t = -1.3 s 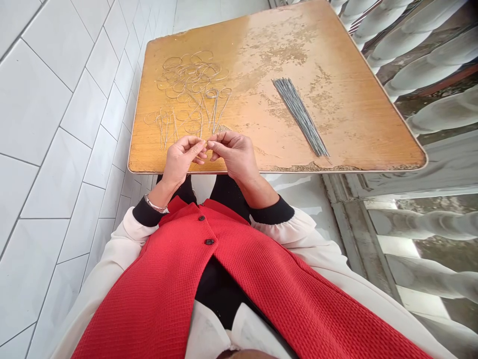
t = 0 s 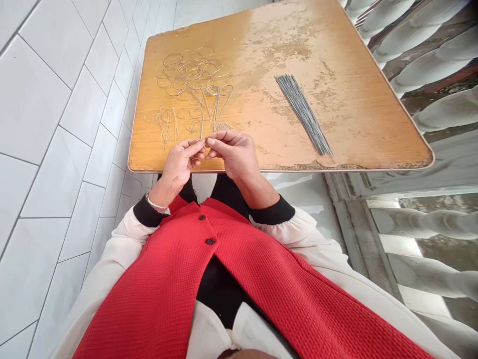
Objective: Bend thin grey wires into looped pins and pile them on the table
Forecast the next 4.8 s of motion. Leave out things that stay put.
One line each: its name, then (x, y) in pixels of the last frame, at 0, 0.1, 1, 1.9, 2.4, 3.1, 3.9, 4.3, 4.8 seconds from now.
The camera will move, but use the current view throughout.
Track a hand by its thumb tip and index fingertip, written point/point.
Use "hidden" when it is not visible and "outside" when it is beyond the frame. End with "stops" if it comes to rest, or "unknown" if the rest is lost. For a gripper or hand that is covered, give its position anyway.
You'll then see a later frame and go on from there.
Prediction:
thin grey wire looped pin: (205, 147) (206, 147) (203, 147) (200, 144) (197, 146) (196, 143) (190, 138) (192, 133) (192, 130)
left hand: (208, 138)/(201, 148) (207, 141)/(201, 150) (197, 113)/(208, 139) (183, 114)/(197, 139) (174, 111)/(197, 135) (164, 117)/(199, 124) (186, 133)/(188, 128) (181, 115)/(184, 112) (175, 131)/(177, 131)
right hand: (203, 140)/(206, 143) (205, 139)/(208, 142) (199, 145)/(201, 147) (196, 149)/(199, 157) (193, 162)/(193, 163) (192, 161)/(193, 163) (197, 153)/(196, 153) (216, 143)/(215, 138) (289, 125)/(287, 118)

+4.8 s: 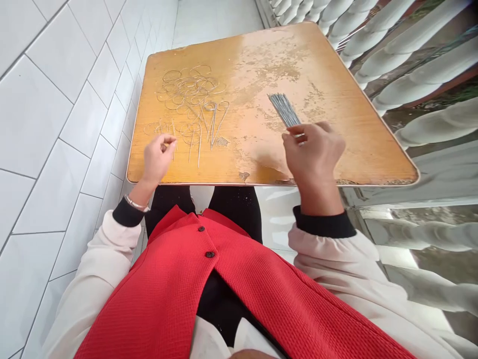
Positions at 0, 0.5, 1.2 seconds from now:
left hand: (174, 143)/(176, 143) (197, 173)/(199, 175) (196, 152)/(200, 142)
right hand: (283, 140)/(281, 134) (302, 139)/(307, 134) (288, 137)/(277, 133)

